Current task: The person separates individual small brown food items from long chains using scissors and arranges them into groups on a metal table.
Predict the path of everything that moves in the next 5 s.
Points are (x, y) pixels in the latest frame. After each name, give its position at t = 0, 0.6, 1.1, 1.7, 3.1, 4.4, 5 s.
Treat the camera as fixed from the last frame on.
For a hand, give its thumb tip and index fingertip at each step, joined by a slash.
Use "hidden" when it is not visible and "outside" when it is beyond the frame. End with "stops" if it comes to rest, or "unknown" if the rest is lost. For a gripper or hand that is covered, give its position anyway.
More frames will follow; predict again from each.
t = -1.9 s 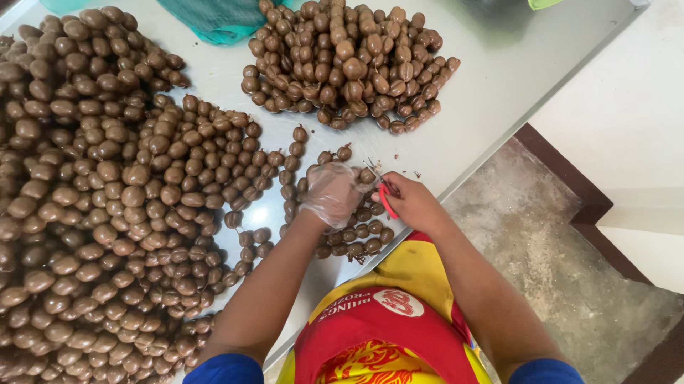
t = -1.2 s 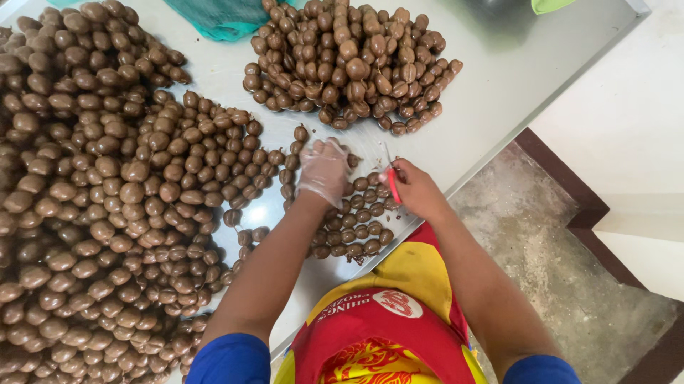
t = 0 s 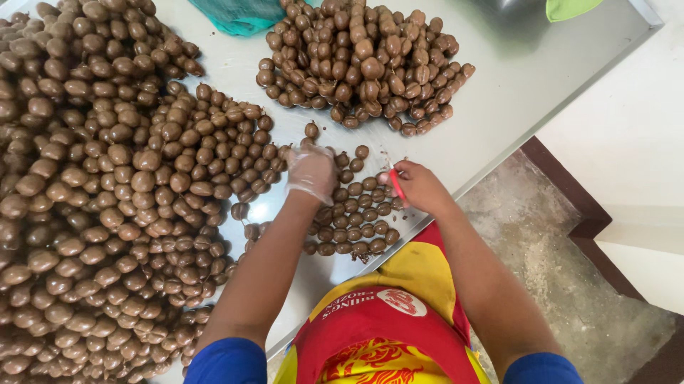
red-handled scissors: (394, 178) (367, 188) (393, 194) (382, 195) (374, 182) (487, 267) (488, 280)
left hand: (329, 188)/(321, 158) (336, 187)/(337, 180) (318, 156)/(321, 141) (362, 184)/(357, 181) (358, 175)/(351, 172) (301, 203)/(304, 192) (295, 239)/(298, 237)
right hand: (381, 179)/(390, 176) (360, 191)/(367, 186) (385, 196)/(386, 199) (373, 201)/(384, 193) (364, 184)/(375, 178) (481, 258)/(478, 264) (481, 267)/(478, 271)

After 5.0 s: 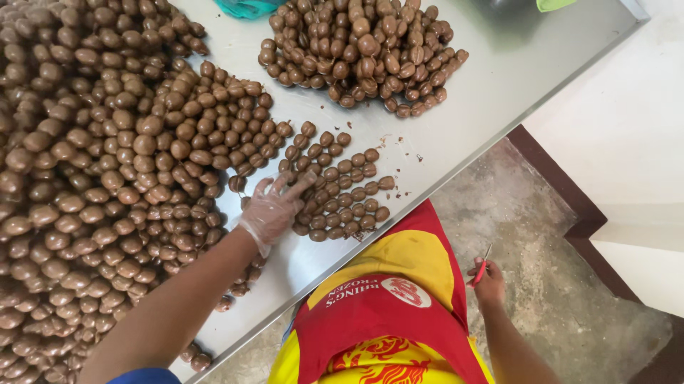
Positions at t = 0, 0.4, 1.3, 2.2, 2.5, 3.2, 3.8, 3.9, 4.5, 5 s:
red-handled scissors: (482, 268) (477, 261) (519, 232) (512, 179) (515, 176) (511, 186) (507, 190) (503, 189) (492, 184) (485, 180)
bunch of brown sausage links: (337, 190) (331, 174) (272, 71) (299, 35) stops
small brown trimming scraps: hidden (358, 226) (358, 226) (358, 226) (358, 226) (382, 195) (369, 207) (367, 209) (352, 223) (359, 223)
left hand: (293, 213)/(296, 212) (302, 175)/(317, 149) (240, 31)/(248, 27) (321, 110)/(319, 102) (357, 134)/(363, 127) (392, 171)/(394, 166) (390, 195)/(389, 199) (377, 208)/(378, 209) (324, 211)/(327, 200) (348, 212)/(353, 207)
right hand: (476, 254)/(473, 260) (471, 251)/(469, 254) (514, 219)/(508, 225) (503, 169)/(500, 175) (506, 168)/(503, 174) (501, 180)/(497, 183) (500, 184)/(494, 186) (497, 184)/(491, 186) (483, 179)/(478, 183) (473, 175)/(471, 181)

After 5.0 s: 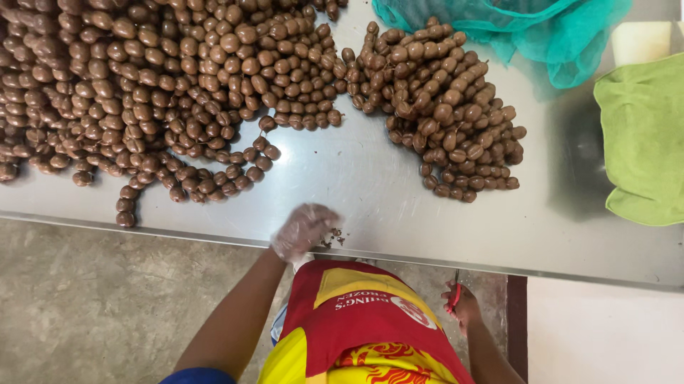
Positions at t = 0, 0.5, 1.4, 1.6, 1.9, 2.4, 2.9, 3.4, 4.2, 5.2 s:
red-handled scissors: (455, 292) (452, 293) (444, 284) (428, 286) (418, 279) (409, 278) (408, 277) (413, 273) (401, 276) (403, 278)
bunch of brown sausage links: (224, 177) (224, 177) (224, 177) (224, 177) (234, 174) (231, 172) (241, 170) (237, 165) (224, 184) (206, 169)
left hand: (332, 221)/(339, 221) (327, 193)/(341, 191) (246, 140)/(253, 139) (201, 105)/(200, 117) (199, 182)/(192, 179) (218, 164)/(209, 173) (216, 184)/(200, 190) (227, 180)/(218, 187) (213, 198)/(211, 198) (178, 152)/(183, 141)
right hand: (450, 281)/(444, 284) (448, 281)/(441, 283) (440, 272)/(434, 271) (418, 276)/(417, 277) (413, 262)/(408, 267) (402, 260)/(398, 263) (404, 261)/(397, 264) (408, 259)/(403, 260) (396, 263)/(391, 265) (397, 263)/(392, 262)

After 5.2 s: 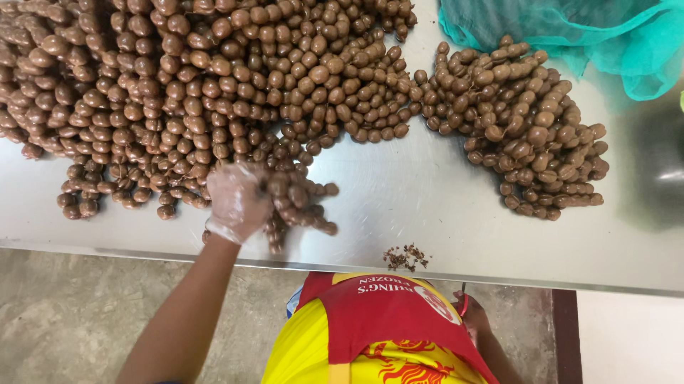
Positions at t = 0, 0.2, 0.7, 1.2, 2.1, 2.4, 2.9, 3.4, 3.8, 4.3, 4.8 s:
red-handled scissors: (464, 303) (465, 301) (457, 297) (464, 314) (461, 315) (456, 321) (464, 322) (482, 326) (495, 332) (487, 348) (428, 328)
bunch of brown sausage links: (294, 203) (277, 175) (371, 165) (409, 194) (402, 193) (402, 193) (402, 193) (402, 193) (402, 193) (402, 193) (421, 252)
bunch of brown sausage links: hidden hidden hidden (311, 117) (309, 95) (308, 95) (319, 86) (397, 94) (441, 192) (428, 192) (428, 192)
left hand: (263, 186)/(267, 175) (253, 148)/(257, 149) (368, 160)/(356, 172) (377, 185)/(372, 191) (324, 109)/(312, 102) (329, 106)/(315, 114) (287, 67)/(290, 68) (387, 65)/(394, 77) (406, 161)/(408, 166) (375, 202)/(365, 195) (366, 293)/(404, 257)
right hand: (457, 287)/(449, 286) (459, 285)/(451, 286) (452, 284)/(444, 284) (460, 302)/(453, 299) (456, 300)/(448, 299) (451, 301)/(441, 299) (463, 311)/(454, 310) (478, 319)/(471, 313) (491, 321)/(485, 319) (488, 336)/(480, 332) (422, 319)/(425, 312)

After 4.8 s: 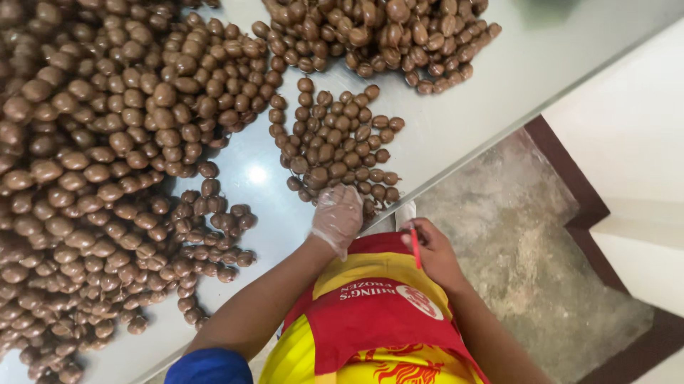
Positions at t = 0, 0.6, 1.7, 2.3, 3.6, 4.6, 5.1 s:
red-handled scissors: (415, 241) (376, 230) (380, 229) (382, 232) (415, 221) (404, 211) (420, 202)
bunch of brown sausage links: (366, 183) (360, 182) (370, 180) (369, 179) (371, 161) (377, 155) (384, 157)
left hand: (344, 253)/(353, 200) (358, 216)/(347, 208) (360, 217)/(353, 206) (361, 220)/(354, 203) (390, 201)/(388, 188) (391, 197)/(391, 189) (382, 180)/(379, 161)
right hand: (404, 239)/(404, 229) (374, 234)/(380, 220) (374, 235)/(387, 231) (374, 234)/(379, 235) (409, 215)/(403, 216) (396, 211)/(400, 209) (413, 197)/(412, 202)

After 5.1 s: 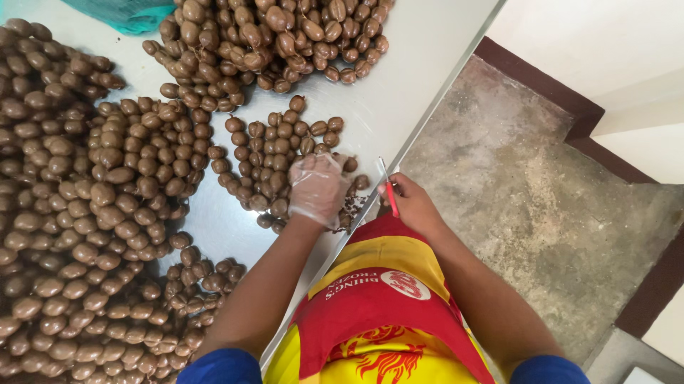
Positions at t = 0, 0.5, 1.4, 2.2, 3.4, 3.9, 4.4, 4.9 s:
red-handled scissors: (389, 190) (370, 195) (371, 178) (369, 171) (381, 152) (363, 151) (377, 142) (352, 143)
bunch of brown sausage links: (333, 165) (340, 168) (345, 195) (334, 203) stops
left hand: (344, 185)/(335, 168) (351, 190)/(347, 179) (342, 174)/(324, 161) (312, 196)/(311, 166) (321, 128)/(325, 121) (343, 152)/(341, 134) (342, 150)/(337, 131) (315, 134)/(300, 128)
right hand: (380, 189)/(383, 192) (362, 198)/(377, 188) (361, 180)/(373, 180) (359, 172)/(363, 176) (370, 151)/(380, 153) (357, 153)/(370, 147) (365, 137)/(373, 144) (340, 145)/(349, 142)

